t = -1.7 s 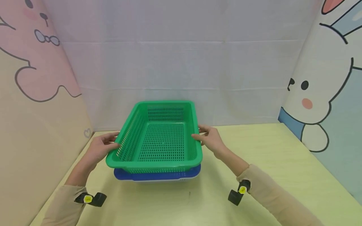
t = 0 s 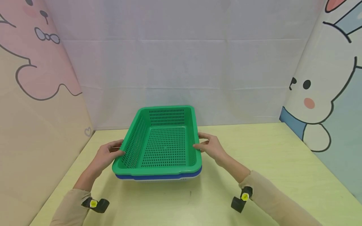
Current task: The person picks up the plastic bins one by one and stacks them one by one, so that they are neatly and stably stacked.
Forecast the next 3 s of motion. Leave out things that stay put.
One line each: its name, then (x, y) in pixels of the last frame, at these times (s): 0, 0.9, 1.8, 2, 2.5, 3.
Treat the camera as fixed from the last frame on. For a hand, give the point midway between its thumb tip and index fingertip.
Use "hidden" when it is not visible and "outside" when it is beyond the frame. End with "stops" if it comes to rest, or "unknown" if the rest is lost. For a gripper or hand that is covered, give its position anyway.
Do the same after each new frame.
green perforated plastic bin: (161, 141) (162, 142) (162, 142) (167, 142) (175, 142) (183, 142)
blue plastic bin: (158, 177) (158, 177) (159, 178) (164, 179) (174, 179) (183, 179)
white plastic bin: (158, 180) (158, 180) (159, 180) (164, 181) (174, 180) (183, 181)
left hand: (123, 146) (125, 138) (126, 139) (130, 139) (139, 138) (146, 139)
right hand: (194, 140) (195, 135) (195, 135) (198, 135) (208, 134) (215, 134)

